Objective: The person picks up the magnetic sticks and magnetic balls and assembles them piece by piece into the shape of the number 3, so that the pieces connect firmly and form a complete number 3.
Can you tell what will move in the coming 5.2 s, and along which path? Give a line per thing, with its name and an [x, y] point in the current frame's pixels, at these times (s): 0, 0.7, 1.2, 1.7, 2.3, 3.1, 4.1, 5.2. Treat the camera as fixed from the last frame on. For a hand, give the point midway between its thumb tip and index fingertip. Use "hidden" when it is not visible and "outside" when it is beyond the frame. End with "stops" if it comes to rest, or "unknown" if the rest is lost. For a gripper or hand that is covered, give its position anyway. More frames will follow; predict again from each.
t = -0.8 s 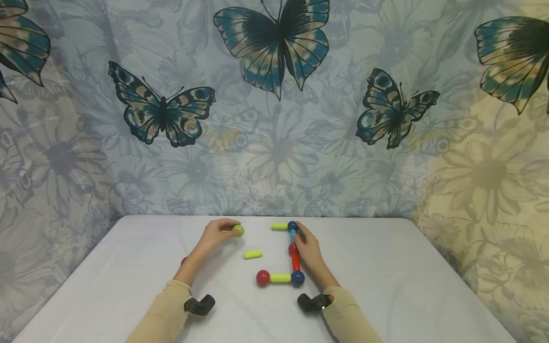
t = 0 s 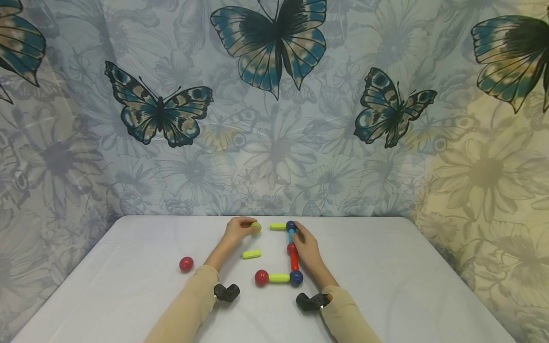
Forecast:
lime green magnetic stick: [251, 254] [251, 254] [251, 254] [251, 254] [251, 254] [252, 253] [264, 249] [278, 247]
left hand: [265, 225] [272, 223] [273, 223] [263, 224] [260, 237] [259, 254] [272, 251] [285, 249]

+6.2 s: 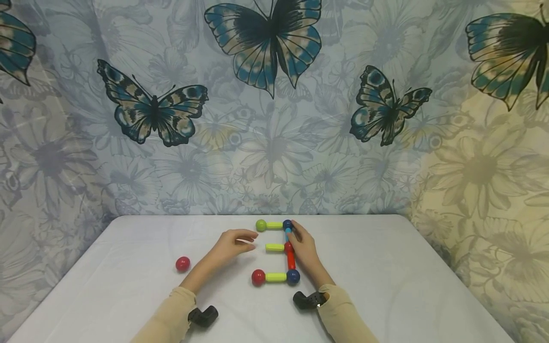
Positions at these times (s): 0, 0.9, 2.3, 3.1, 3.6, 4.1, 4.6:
red magnetic ball: [183, 264] [183, 264] [186, 262] [210, 253] [227, 248] [244, 246] hidden
left hand: [263, 242] [211, 249] [195, 260] [219, 252] [237, 248] [254, 244] unknown

